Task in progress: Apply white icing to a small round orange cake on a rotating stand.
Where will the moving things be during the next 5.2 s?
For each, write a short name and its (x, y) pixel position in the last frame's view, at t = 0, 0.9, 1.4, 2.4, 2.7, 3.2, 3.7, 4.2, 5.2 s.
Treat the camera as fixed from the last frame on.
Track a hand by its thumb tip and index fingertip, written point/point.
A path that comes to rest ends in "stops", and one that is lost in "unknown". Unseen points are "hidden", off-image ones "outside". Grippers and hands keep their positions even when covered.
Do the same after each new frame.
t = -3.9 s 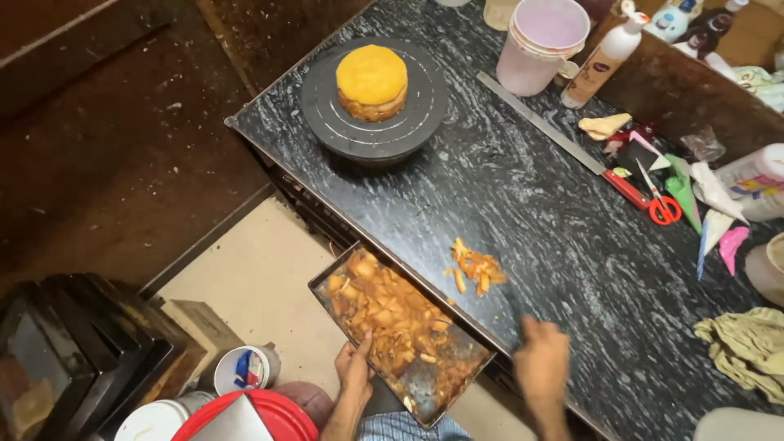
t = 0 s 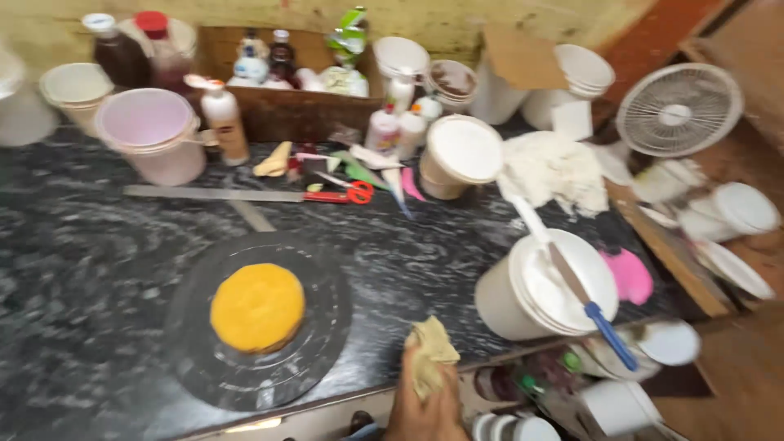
black round cake turntable: (258, 321) (258, 321) (258, 321) (281, 318) (282, 316) (281, 322) (279, 323) (283, 325) (272, 325)
small round orange cake: (257, 307) (257, 307) (257, 307) (277, 307) (278, 305) (275, 310) (273, 313) (278, 313) (269, 315)
crumpled khaki cloth: (430, 354) (448, 346) (425, 277) (372, 299) (372, 299) (372, 299) (372, 299) (372, 299) (389, 309)
blue-handled icing spatula: (573, 284) (576, 275) (611, 291) (320, 330) (345, 358) (366, 322) (335, 324) (362, 364) (421, 324)
left hand: (434, 357)/(436, 343) (424, 305)/(442, 332) (424, 282)/(400, 267) (312, 407)/(293, 378) (313, 404)/(295, 373) (323, 420)/(306, 391) (312, 431)/(295, 406) (321, 419)/(305, 400) (413, 316)/(387, 290)
right hand: (445, 415)/(439, 392) (588, 291)/(602, 278) (617, 321)/(613, 311) (356, 366)/(335, 337) (376, 411)/(357, 387) (378, 364)/(347, 326) (359, 367)/(334, 341) (386, 373)/(371, 353) (447, 367)/(431, 338)

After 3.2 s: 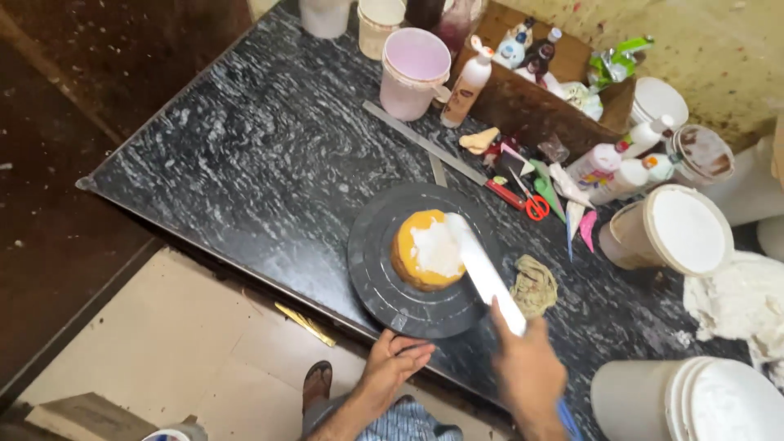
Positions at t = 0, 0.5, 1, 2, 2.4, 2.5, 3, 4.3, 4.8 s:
crumpled khaki cloth: (533, 287) (533, 287) (533, 287) (519, 314) (449, 377) (465, 372) (538, 319) (666, 328) (640, 340)
blue-handled icing spatula: (506, 309) (486, 291) (468, 341) (544, 347) (449, 314) (480, 350) (509, 432) outside outside
left hand: (416, 359)/(412, 327) (407, 360)/(403, 331) (417, 357)/(410, 334) (527, 337)/(516, 298) (462, 366)/(468, 351) (464, 359)/(478, 352) (545, 325)/(538, 309) (617, 298)/(601, 277) (629, 349)/(623, 332)
right hand: (497, 350)/(489, 300) (488, 339)/(480, 303) (491, 363)/(480, 338) (552, 401)/(546, 366) (472, 370)/(469, 335) (496, 408)/(492, 376) outside outside unknown

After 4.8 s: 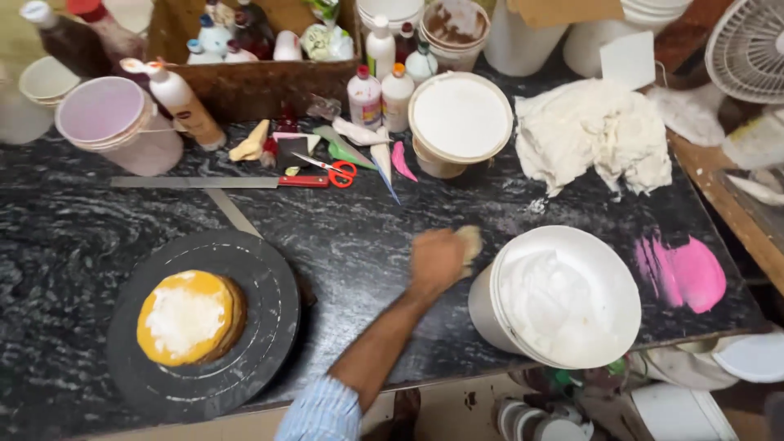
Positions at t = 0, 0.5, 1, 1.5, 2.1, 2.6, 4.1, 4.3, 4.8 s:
crumpled khaki cloth: (466, 246) (311, 303) stops
blue-handled icing spatula: (704, 405) (648, 394) (517, 361) (486, 380) (471, 368) (474, 402) (391, 309) (229, 325) (230, 353)
large white bucket of icing: (557, 298) (534, 296) (450, 301) (446, 313) (442, 298) (440, 297) (414, 293) stops
left hand: (464, 260)/(453, 246) (509, 253)/(480, 272) (466, 298)/(423, 281) (450, 312)/(405, 298) (442, 302)/(399, 297) (429, 282)/(396, 278) (368, 316)/(376, 307) (302, 420)/(320, 398) outside/(154, 405)

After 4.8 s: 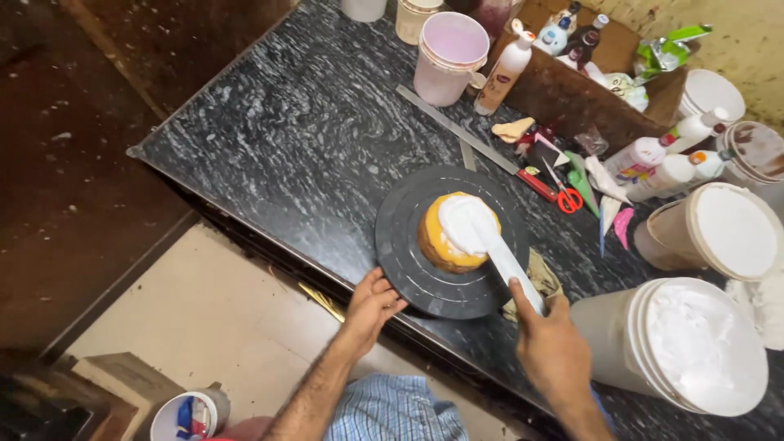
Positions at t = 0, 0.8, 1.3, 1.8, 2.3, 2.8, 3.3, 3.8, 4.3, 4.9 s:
blue-handled icing spatula: (517, 279) (513, 291) (516, 282) (512, 280) (492, 289) (472, 285) (482, 286) (488, 290) (523, 292) (497, 281)
left hand: (394, 296)/(392, 267) (387, 298)/(377, 266) (418, 323)/(416, 297) (413, 317)/(404, 288) (415, 323)/(402, 286) (441, 343)/(434, 308) (439, 338)/(437, 312) (389, 290)/(384, 265) (393, 292)/(377, 263) (390, 257)/(381, 248)
right hand: (519, 329)/(508, 287) (518, 335)/(510, 296) (515, 326)/(507, 286) (517, 331)/(511, 293) (505, 340)/(500, 302) (482, 334)/(480, 294) (493, 337)/(490, 294) (489, 330)/(483, 285) (512, 329)/(504, 282) (501, 335)/(499, 297)

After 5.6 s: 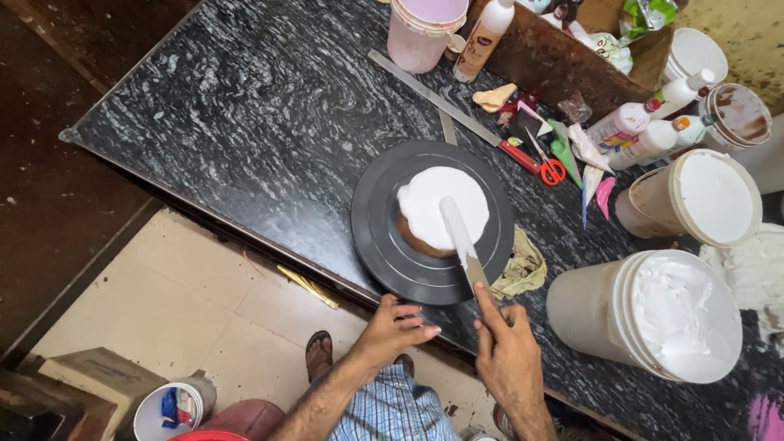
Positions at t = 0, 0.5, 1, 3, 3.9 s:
black round cake turntable: (432, 223) (422, 222) (426, 221) (452, 212) (436, 214)
small round orange cake: (442, 211) (438, 210) (434, 207) (469, 203) (450, 210)
blue-handled icing spatula: (472, 266) (554, 260) outside hidden (436, 174)
large white bucket of icing: (648, 315) (648, 315) (672, 323) (647, 312) (647, 312)
left hand: (433, 332)/(394, 297) (423, 320)/(418, 304) (687, 286)/(637, 271) (433, 273)/(424, 261) (407, 259)/(387, 245)
right hand: (479, 324)/(478, 286) (557, 335)/(570, 299) outside unknown

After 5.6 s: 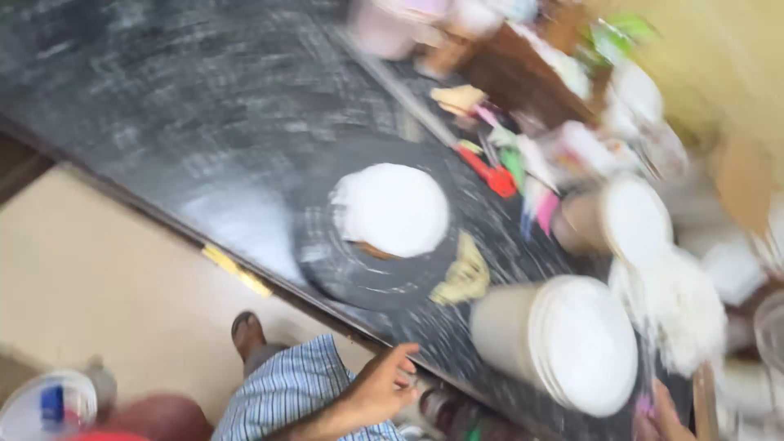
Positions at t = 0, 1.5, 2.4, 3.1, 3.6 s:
black round cake turntable: (377, 225) (377, 225) (389, 218) (354, 215) (341, 207)
small round orange cake: (391, 211) (391, 211) (403, 208) (361, 202) (344, 197)
blue-handled icing spatula: hidden outside (619, 340) (387, 192) (374, 207)
large white bucket of icing: (557, 342) (554, 376) (548, 336) stops
left hand: (423, 387)/(416, 342) outside/(593, 399) (392, 302)/(383, 280) (339, 271)/(322, 253) (326, 255)/(313, 240)

